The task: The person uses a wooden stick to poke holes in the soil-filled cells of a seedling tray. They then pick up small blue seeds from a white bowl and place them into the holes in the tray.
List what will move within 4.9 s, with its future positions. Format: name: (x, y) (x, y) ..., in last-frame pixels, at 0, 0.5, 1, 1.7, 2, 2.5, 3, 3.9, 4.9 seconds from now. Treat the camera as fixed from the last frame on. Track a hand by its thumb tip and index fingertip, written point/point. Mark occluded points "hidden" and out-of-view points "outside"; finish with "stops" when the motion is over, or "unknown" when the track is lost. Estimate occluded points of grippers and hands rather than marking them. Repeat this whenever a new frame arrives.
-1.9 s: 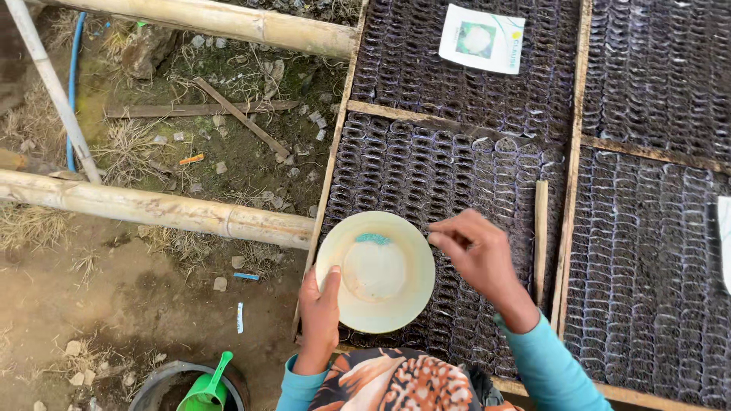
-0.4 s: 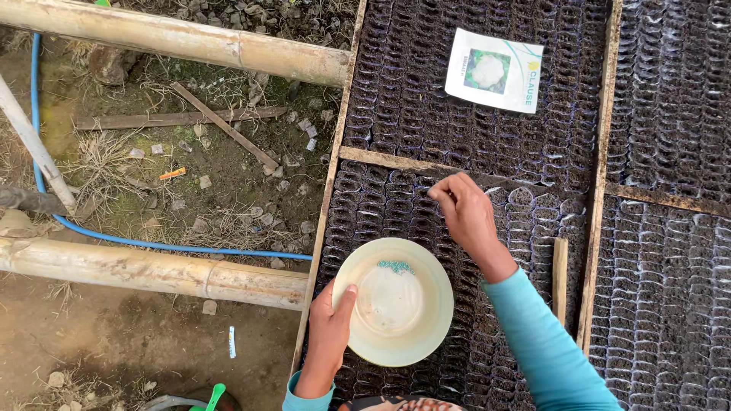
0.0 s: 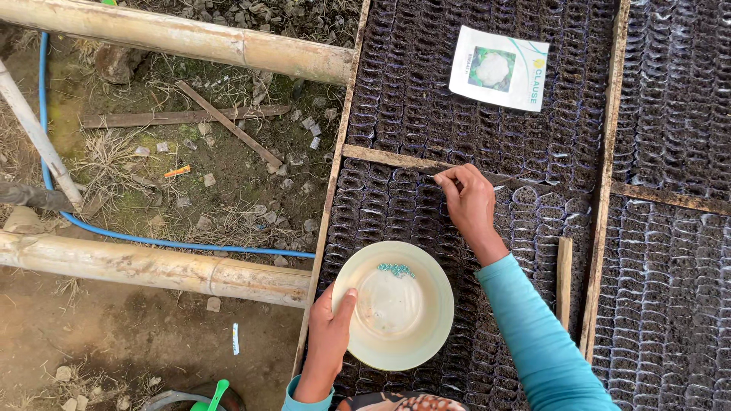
white plastic bowl with blue seeds: (393, 305) (391, 308) (394, 307) (384, 306) (382, 307) (382, 307) (379, 307) (378, 311) (392, 313)
thin brown twig: (434, 170) (439, 179) (497, 201) (508, 193) (489, 192) (485, 190) (487, 189) (487, 186) (478, 173)
left hand: (352, 292)/(360, 275) (350, 295)/(357, 279) (353, 294)/(361, 277) (342, 297)/(348, 281) (342, 297)/(349, 283) (340, 298)/(348, 286) (339, 299)/(345, 284) (336, 301)/(343, 287) (354, 298)/(364, 284)
right hand: (439, 176)/(441, 181) (436, 187)/(437, 188) (491, 199)/(508, 206) (494, 186)/(474, 188) (481, 183)/(463, 189) (478, 182)/(460, 188) (486, 189)/(467, 193) (474, 179)/(463, 184) (429, 284)/(415, 283)

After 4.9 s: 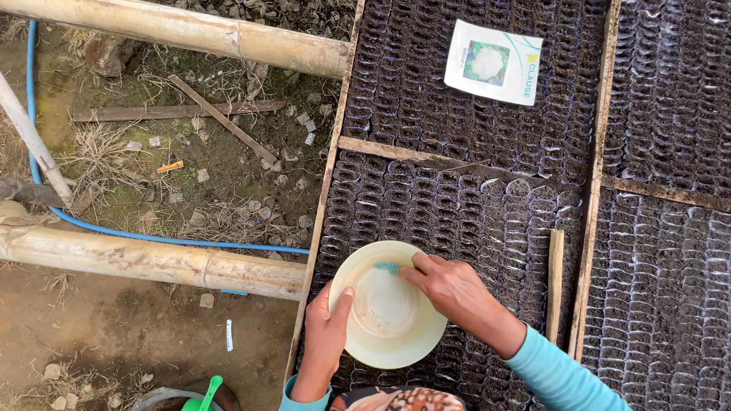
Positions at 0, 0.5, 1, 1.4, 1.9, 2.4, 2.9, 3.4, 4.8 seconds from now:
white plastic bowl with blue seeds: (387, 304) (389, 301) (391, 300) (391, 301) (387, 307) (387, 309) (384, 318) (386, 332) (379, 348)
left hand: (349, 289)/(359, 275) (351, 283)/(361, 273) (353, 283)/(362, 275) (352, 284)/(361, 276) (347, 291)/(355, 282) (345, 294)/(354, 283) (342, 304)/(351, 294) (343, 321)/(351, 310) (337, 338)/(347, 319)
right hand: (424, 275)/(409, 274) (414, 268)/(415, 275) (418, 264)/(421, 274) (424, 258)/(416, 261) (434, 209)/(440, 217) (432, 216)/(440, 223) (431, 222)/(439, 228) (429, 253)/(433, 256) (426, 223)/(438, 233)

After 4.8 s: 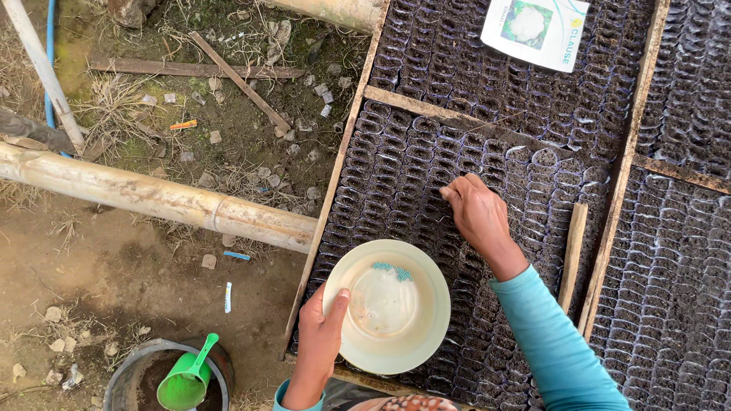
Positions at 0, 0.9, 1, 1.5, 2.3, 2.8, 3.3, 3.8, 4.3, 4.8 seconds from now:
white plastic bowl with blue seeds: (386, 306) (388, 316) (388, 316) (390, 320) (385, 322) (386, 325) (386, 330) (383, 330) (383, 333) (384, 340)
left hand: (345, 291)/(356, 275) (346, 302)/(356, 285) (346, 303)/(355, 287) (348, 305)/(359, 290) (344, 306)/(354, 292) (344, 309)/(356, 297) (347, 312)/(358, 300) (341, 314)/(352, 299) (340, 316)/(351, 298) (342, 322)/(354, 309)
right hand: (445, 190)/(455, 201) (440, 202)/(453, 213) (435, 203)/(449, 213) (423, 287)/(419, 284) (431, 254)/(430, 253) (434, 250)/(436, 252) (418, 299)/(415, 304) (437, 240)/(437, 242) (435, 233)/(435, 235) (430, 269)/(430, 264)

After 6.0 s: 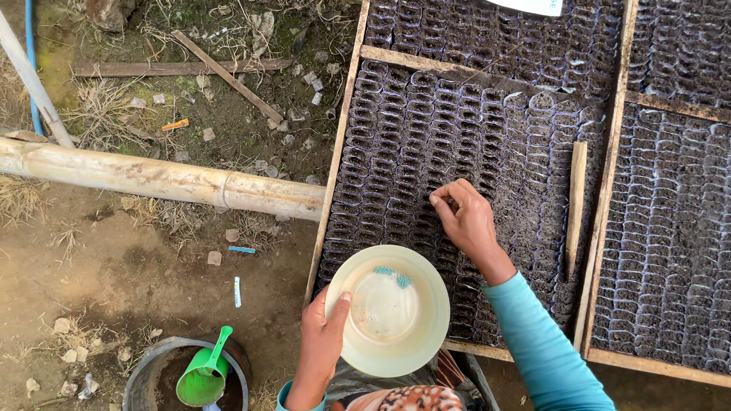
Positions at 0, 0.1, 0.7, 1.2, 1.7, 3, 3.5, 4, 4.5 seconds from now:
white plastic bowl with blue seeds: (387, 311) (388, 312) (385, 315) (381, 317) (385, 322) (376, 328) (374, 329) (376, 339) (377, 345)
left hand: (347, 295)/(358, 284) (347, 296)/(358, 284) (343, 299)/(355, 288) (340, 301)/(351, 292) (346, 305)/(358, 295) (336, 311)/(348, 303) (334, 312)/(346, 302) (337, 322)/(349, 316) (337, 327)/(349, 322)
right hand: (434, 198)/(437, 202) (435, 197)/(436, 202) (436, 205)/(436, 210) (433, 216)/(433, 216) (416, 297)/(411, 287) (433, 221)/(438, 228) (437, 227)/(439, 234) (438, 234)/(439, 240) (435, 252)/(433, 249)

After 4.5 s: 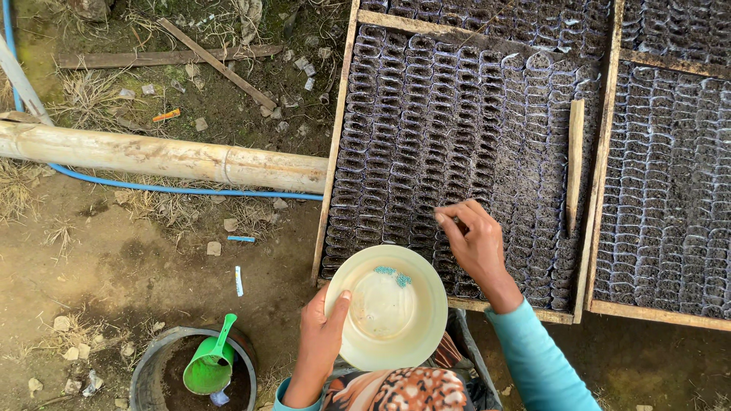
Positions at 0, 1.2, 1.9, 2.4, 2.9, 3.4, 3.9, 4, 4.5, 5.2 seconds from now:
white plastic bowl with blue seeds: (386, 308) (382, 314) (383, 316) (382, 316) (379, 318) (380, 328) (389, 342) (389, 342) (388, 352) (389, 359)
left hand: (346, 293)/(357, 289) (342, 298)/(353, 288) (346, 299)/(358, 288) (343, 298)/(354, 288) (339, 303)/(352, 294) (343, 313)/(354, 304) (349, 330)/(359, 314) (348, 332)/(358, 316) (346, 345)/(354, 329) (347, 354)/(355, 338)
right hand: (439, 215)/(437, 212) (432, 226)/(433, 227) (421, 290)/(417, 295) (416, 278)/(419, 275) (437, 233)/(435, 228) (424, 305)/(418, 314) (409, 310)/(417, 313) (425, 306)/(414, 310) (423, 231)/(435, 236) (417, 238)/(430, 241)

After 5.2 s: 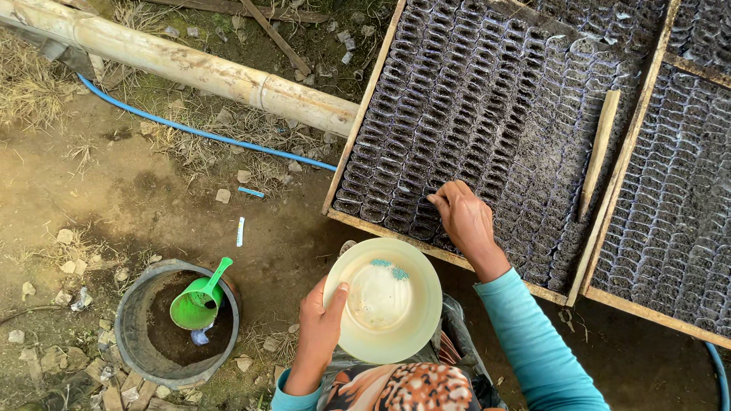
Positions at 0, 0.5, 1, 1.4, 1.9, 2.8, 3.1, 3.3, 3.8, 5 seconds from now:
white plastic bowl with blue seeds: (383, 300) (390, 303) (392, 305) (392, 305) (391, 307) (394, 309) (393, 312) (393, 313) (389, 311) (398, 246)
left hand: (343, 286)/(354, 276) (351, 288)/(361, 283) (355, 289)/(364, 281) (353, 292)/(360, 279) (352, 293)/(360, 283) (355, 295)/(365, 287) (356, 297)/(365, 293) (355, 298)/(364, 292) (350, 298)/(358, 288) (363, 223)/(370, 213)
right hand: (431, 197)/(443, 203) (419, 281)/(414, 271) (427, 272)/(422, 278) (437, 213)/(443, 220) (432, 207)/(441, 214) (430, 281)/(422, 282) (427, 283)/(426, 292) (425, 280)/(426, 291) (431, 231)/(436, 236) (511, 136)/(509, 145)

